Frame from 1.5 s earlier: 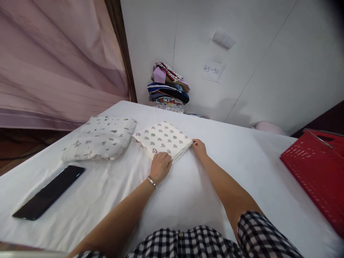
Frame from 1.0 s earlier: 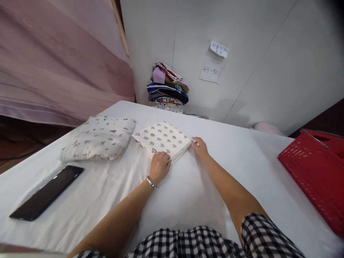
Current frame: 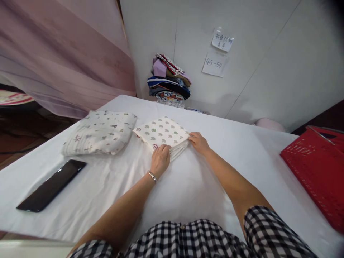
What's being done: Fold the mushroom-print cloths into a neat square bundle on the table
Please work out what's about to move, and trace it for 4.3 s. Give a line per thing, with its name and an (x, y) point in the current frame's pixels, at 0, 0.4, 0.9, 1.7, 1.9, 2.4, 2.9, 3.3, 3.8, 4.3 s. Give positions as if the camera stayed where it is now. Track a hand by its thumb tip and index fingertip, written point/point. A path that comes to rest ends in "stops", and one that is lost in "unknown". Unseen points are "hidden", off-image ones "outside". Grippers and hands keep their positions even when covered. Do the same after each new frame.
left hand: (168, 151)/(172, 149) (168, 152)/(172, 149) (173, 154)/(173, 150) (172, 152)/(173, 153) (171, 152)/(172, 151) (171, 151)/(172, 151) (171, 151)/(172, 150) (172, 153)/(174, 150) (173, 153)/(174, 155) (176, 158)/(175, 154)
right hand: (192, 140)/(187, 141) (190, 140)/(186, 142) (192, 140)/(187, 141) (192, 140)/(188, 141) (191, 140)/(187, 141) (185, 143)/(183, 143) (183, 145)/(180, 146) (186, 146)/(181, 148) (188, 142)/(184, 139) (188, 137)/(186, 135)

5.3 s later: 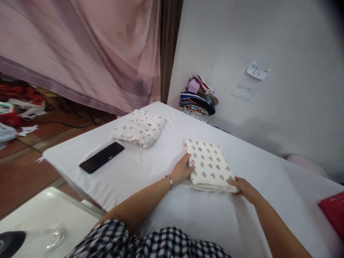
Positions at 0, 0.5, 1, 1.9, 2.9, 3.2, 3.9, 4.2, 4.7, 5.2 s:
cream mushroom-print cloth: (209, 166) (212, 171) (212, 171) (212, 171) (212, 171) (212, 171) (212, 171) (211, 171) (214, 172) (216, 173)
left hand: (193, 167)/(191, 154) (202, 180)/(199, 165) (206, 187)/(202, 169) (209, 201)/(208, 184) (210, 198)/(208, 193) (199, 175)/(200, 175) (197, 175)/(199, 172) (196, 175)/(199, 172) (195, 174)/(197, 170) (194, 173)/(196, 170)
right hand: (227, 179)/(226, 181) (211, 160)/(211, 151) unknown

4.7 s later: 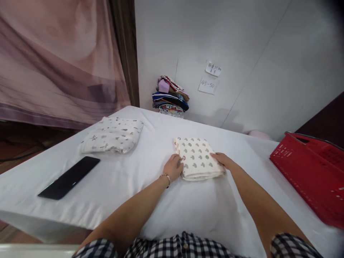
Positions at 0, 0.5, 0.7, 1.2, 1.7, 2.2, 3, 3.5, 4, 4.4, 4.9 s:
cream mushroom-print cloth: (198, 158) (199, 158) (199, 158) (199, 158) (197, 148) (196, 146) (197, 147) stops
left hand: (182, 164)/(183, 160) (181, 164)/(182, 160) (181, 163)/(182, 160) (183, 146)/(178, 148) (183, 135)/(180, 137) (184, 146)/(174, 143) (175, 150)/(173, 153) (178, 152)/(175, 155) (177, 152)/(178, 152) (178, 154)/(180, 154) (180, 152)/(182, 150)
right hand: (210, 154)/(212, 156) (212, 156)/(209, 159) (214, 157)/(210, 159) (214, 156)/(211, 158) (214, 149)/(211, 149) (212, 150)/(209, 150) (216, 157)/(216, 152) (210, 161)/(207, 159) (198, 155)/(196, 157) stops

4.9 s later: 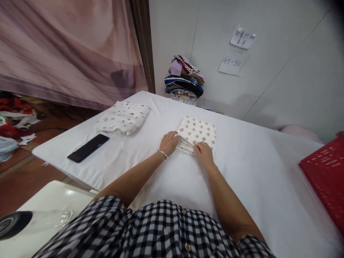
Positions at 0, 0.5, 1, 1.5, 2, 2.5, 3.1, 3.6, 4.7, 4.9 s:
left hand: (177, 141)/(180, 139) (174, 143)/(175, 144) (175, 141)/(176, 142) (175, 143)/(179, 145) (183, 144)/(183, 144) (181, 144)/(182, 146) (182, 144)/(183, 144) (179, 143)/(182, 142) (175, 142)/(178, 141) (172, 142)/(175, 137)

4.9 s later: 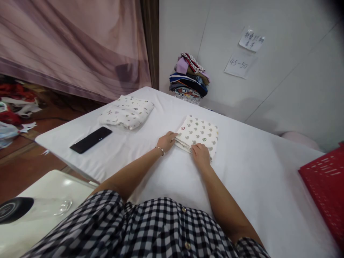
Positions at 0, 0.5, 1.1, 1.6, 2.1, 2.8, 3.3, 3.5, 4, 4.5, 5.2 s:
left hand: (174, 139)/(178, 135) (177, 138)/(176, 138) (177, 139)/(174, 139) (172, 139)/(174, 139) (185, 139)/(186, 134) (194, 138)/(192, 132) stops
right hand: (192, 149)/(191, 148) (192, 149)/(190, 146) (192, 149)/(191, 146) (191, 150)/(190, 146) (192, 152)/(189, 147) (215, 147)/(215, 147) (212, 151)/(217, 145) (214, 152)/(219, 146) (207, 157)/(212, 146) (210, 156)/(216, 147) (208, 155)/(213, 145)

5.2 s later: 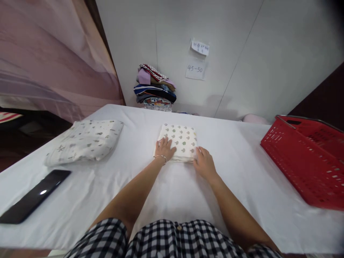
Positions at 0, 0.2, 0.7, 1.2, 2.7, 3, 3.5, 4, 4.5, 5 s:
cream mushroom-print cloth: (177, 142) (177, 142) (177, 142) (177, 142) (180, 143) (166, 129) (160, 146) (160, 150) stops
left hand: (175, 147)/(172, 141) (175, 147)/(172, 141) (171, 145)/(169, 140) (164, 143)/(162, 142) (167, 145)/(165, 147) (155, 125)/(152, 125) (150, 162)/(155, 159) (152, 173)/(156, 167) (143, 153)/(140, 156) (139, 159)/(135, 162)
right hand: (193, 158)/(194, 148) (181, 149)/(186, 139) (183, 149)/(189, 142) (180, 146)/(185, 139) (173, 126)/(171, 125) (177, 108)/(174, 103) (181, 151)/(178, 144) (186, 155)/(180, 149) (177, 155)/(175, 148) (174, 158)/(172, 154)

